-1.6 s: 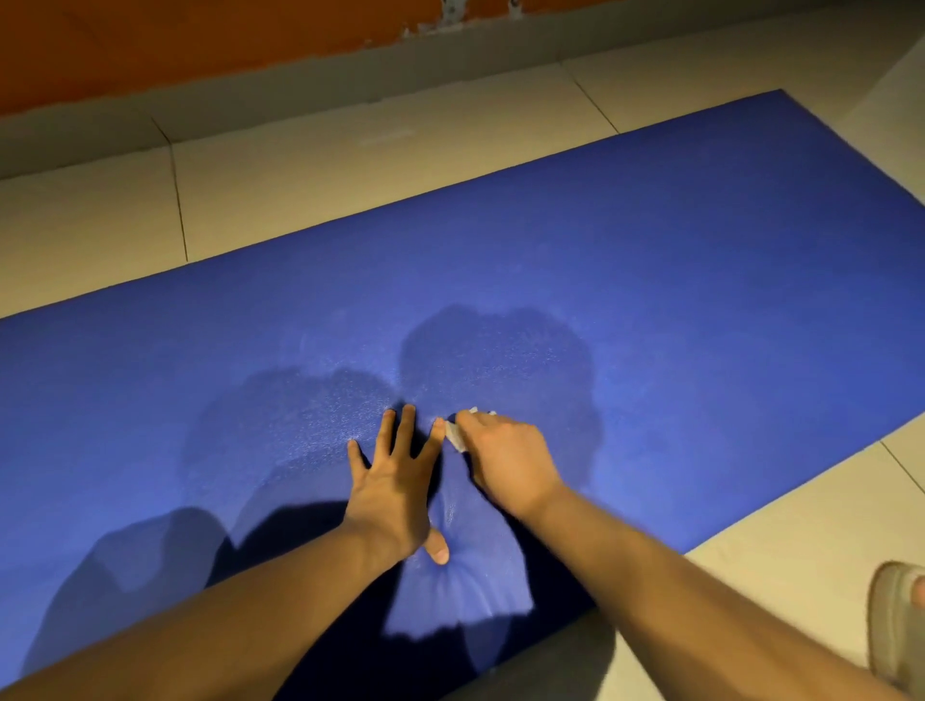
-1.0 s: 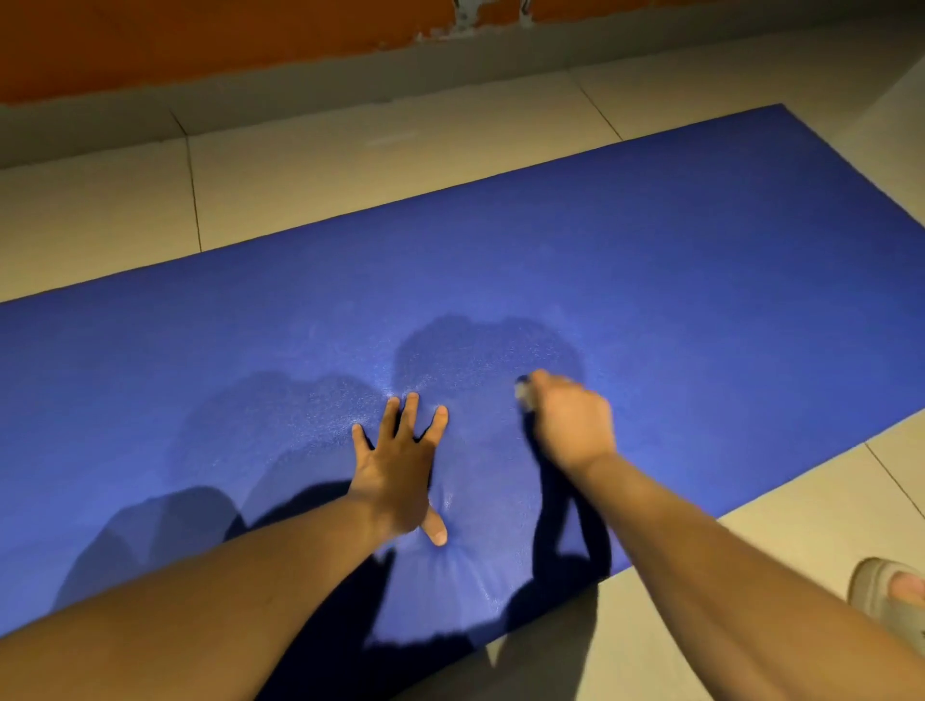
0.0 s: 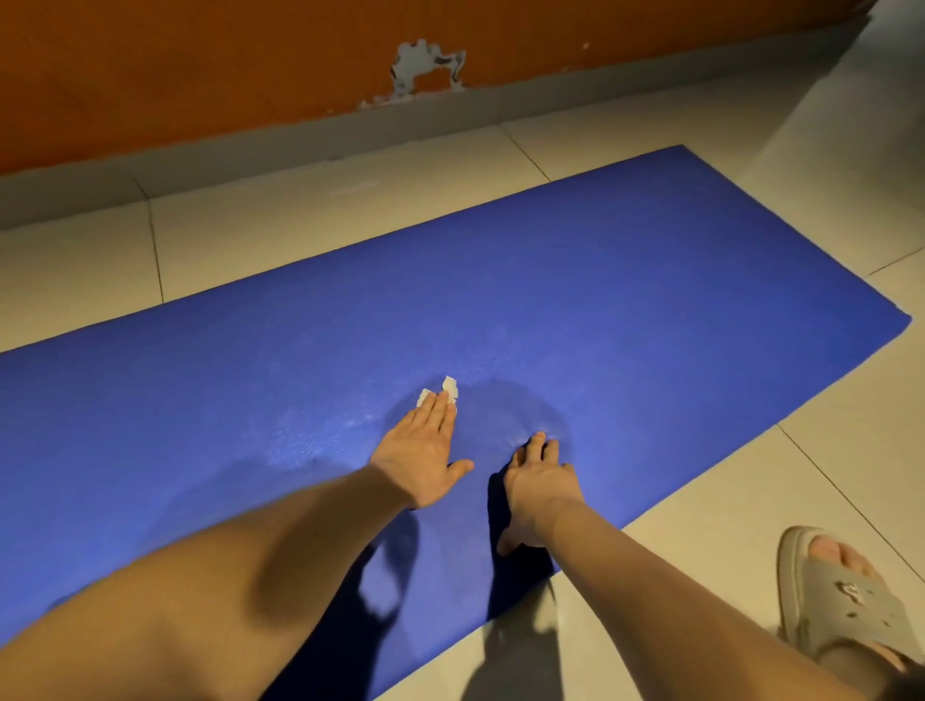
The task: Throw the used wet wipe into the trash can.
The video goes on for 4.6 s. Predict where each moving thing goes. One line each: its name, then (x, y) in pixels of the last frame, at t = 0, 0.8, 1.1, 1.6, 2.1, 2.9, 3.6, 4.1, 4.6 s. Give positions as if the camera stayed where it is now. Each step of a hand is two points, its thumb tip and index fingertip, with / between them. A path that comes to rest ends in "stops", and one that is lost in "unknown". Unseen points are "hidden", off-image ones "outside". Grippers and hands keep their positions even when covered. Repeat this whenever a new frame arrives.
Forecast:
white wet wipe: (439, 395) (470, 397) (374, 426) (411, 420) (296, 495) (334, 511) (322, 530) (327, 534) (470, 494)
left hand: (469, 456)/(449, 392) (498, 466)/(475, 394) (405, 496)/(384, 421) (458, 484)/(419, 418) (359, 560)/(307, 503) (408, 571)/(347, 514) (414, 591)/(338, 530) (404, 609)/(337, 534) (519, 578)/(476, 499)

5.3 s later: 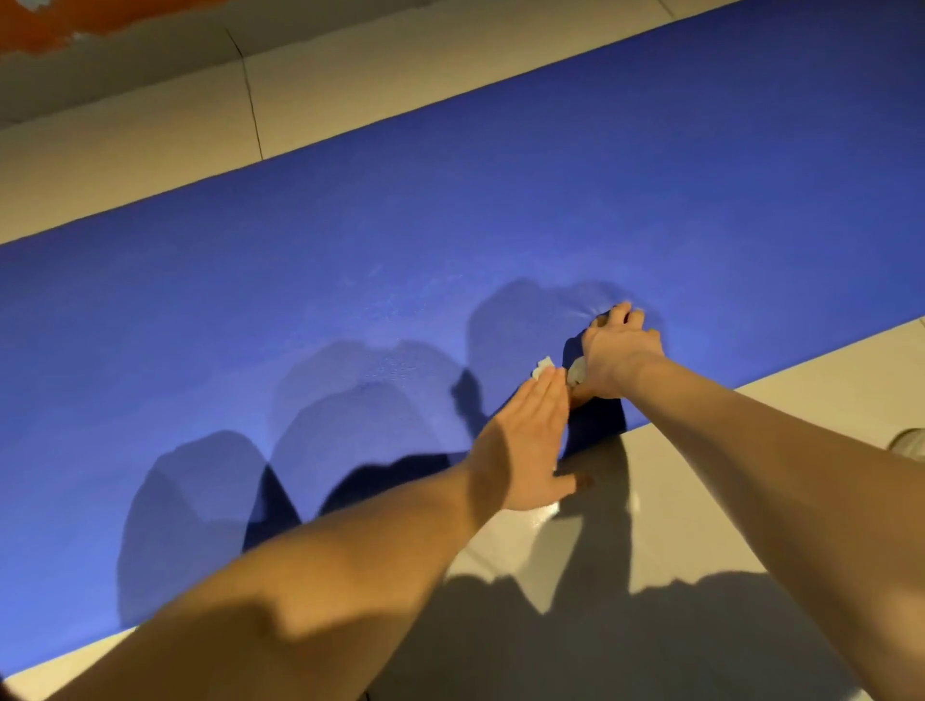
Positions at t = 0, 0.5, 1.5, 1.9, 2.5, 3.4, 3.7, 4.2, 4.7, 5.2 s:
white wet wipe: (558, 371) (422, 417) (418, 413) (401, 426) (512, 391) (521, 406) (396, 465) (386, 477) (515, 443) (575, 425)
left hand: (582, 473)/(560, 382) (488, 519)/(437, 429) (423, 477)/(421, 398) (351, 502)/(334, 461) (352, 504)/(332, 432) (357, 504)/(335, 429) stops
right hand: (566, 394)/(606, 317) (561, 404)/(606, 312) (468, 470)/(452, 404) (371, 491)/(386, 421) (500, 411)/(510, 398) (522, 413)/(530, 414) (412, 490)/(406, 477) (393, 498)/(393, 491) (518, 450)/(516, 451) (578, 432)/(578, 435)

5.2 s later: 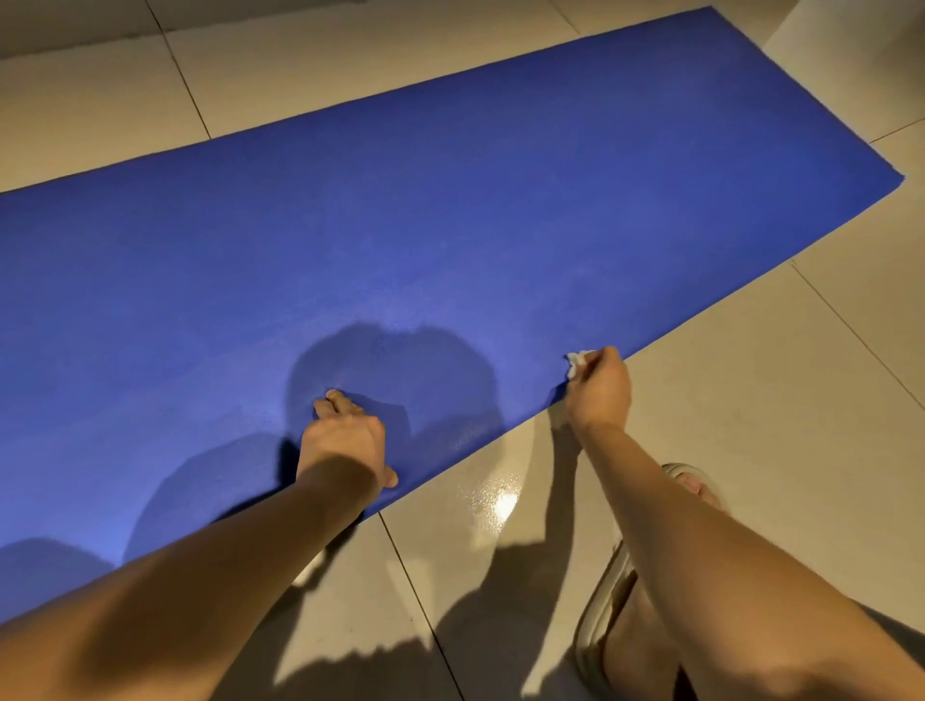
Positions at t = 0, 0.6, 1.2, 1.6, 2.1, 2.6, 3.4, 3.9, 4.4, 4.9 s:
white wet wipe: (578, 363) (546, 390) (503, 409) (417, 469) (497, 416) (419, 455) (373, 479) (412, 458) (304, 512) (263, 535)
left hand: (393, 471)/(346, 400) (392, 471)/(346, 399) (392, 467)/(347, 397) (395, 467)/(350, 396) (344, 506)/(341, 410) (253, 581)/(218, 476) (233, 581)/(183, 488) (235, 568)/(192, 480) (234, 567)/(194, 481) (235, 572)/(186, 485)
right hand: (581, 368)/(582, 370) (555, 395)/(551, 403) (510, 416)/(511, 423) (427, 467)/(432, 479) (502, 422)/(507, 415) (429, 458)/(429, 477) (355, 537)/(369, 491) (418, 455)/(428, 471) (315, 506)/(326, 527) (268, 545)/(280, 548)

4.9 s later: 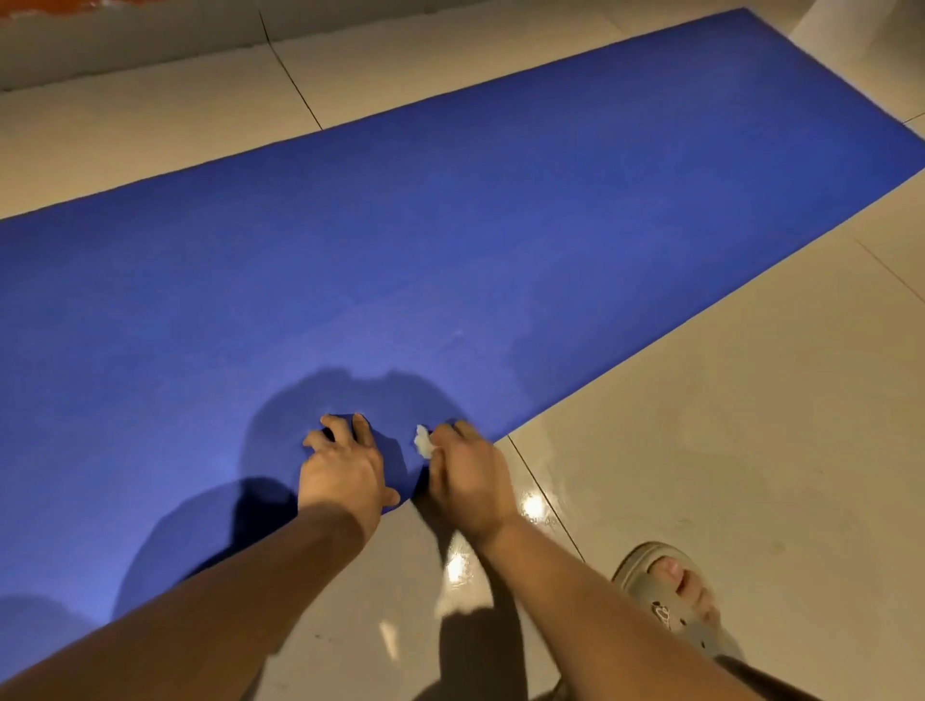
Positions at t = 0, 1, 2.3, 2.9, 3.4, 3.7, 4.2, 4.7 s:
white wet wipe: (425, 442) (538, 363) (455, 373) (435, 362) (439, 341) (537, 286) (517, 277) (480, 277)
left hand: (393, 481)/(348, 407) (375, 481)/(361, 352) stops
right hand: (434, 448)/(437, 456) (515, 395)/(530, 380) (416, 423)/(451, 380) (411, 418)/(425, 364) (410, 391)/(432, 339) (492, 304)/(532, 292) (468, 306)/(509, 286) (436, 315)/(471, 287)

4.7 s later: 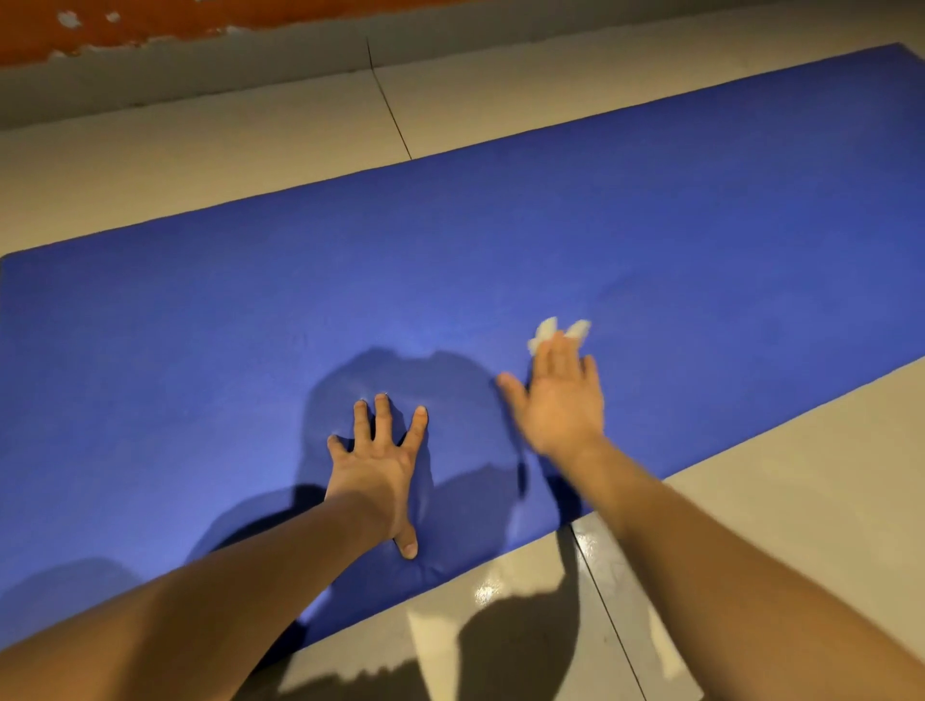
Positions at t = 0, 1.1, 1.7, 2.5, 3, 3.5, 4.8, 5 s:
white wet wipe: (558, 337) (444, 352) (481, 327) (442, 338) (443, 330) (364, 356) (391, 406) (377, 419)
left hand: (413, 548)/(418, 402) (414, 545)/(417, 401) (415, 545)/(418, 399) (425, 519)/(412, 409) (493, 385)/(461, 315) (440, 397)/(378, 343) (433, 483)/(413, 399) (439, 492)/(402, 405)
right hand: (505, 374)/(546, 343) (427, 414)/(441, 359) (470, 385)/(475, 331) (516, 429)/(545, 365) (524, 475)/(551, 370) stops

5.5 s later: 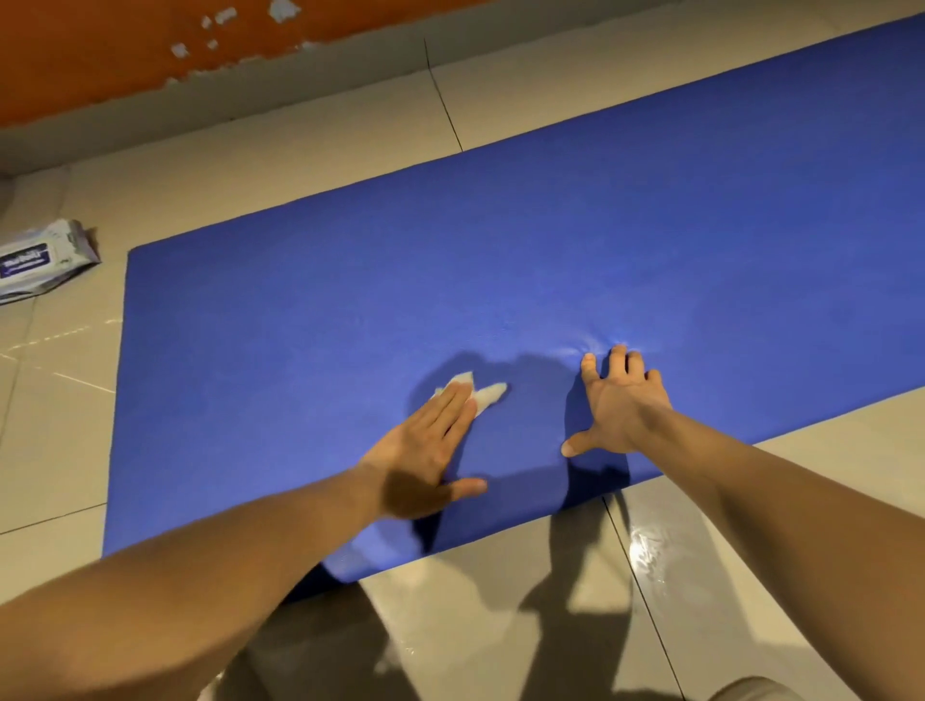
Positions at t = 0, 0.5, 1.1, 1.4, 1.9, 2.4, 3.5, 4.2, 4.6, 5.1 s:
white wet wipe: (468, 392) (492, 368) (451, 415) (528, 384) (515, 425) (426, 458) (543, 406) (570, 418) (447, 499) (515, 491)
left hand: (484, 475)/(487, 388) (534, 461)/(510, 363) (488, 519)/(473, 413) (555, 475)/(555, 379) (519, 536)/(529, 427) (433, 575)/(430, 458) (577, 489)/(568, 402) (582, 516)/(570, 420) (429, 612)/(443, 498) (498, 604)/(512, 492)
right hand: (553, 450)/(592, 348) (554, 453)/(591, 348) (554, 449)/(588, 347) (557, 450)/(588, 348) (556, 449)/(588, 347) (557, 449)/(589, 347) (588, 479)/(626, 409) (586, 475)/(625, 411) stops

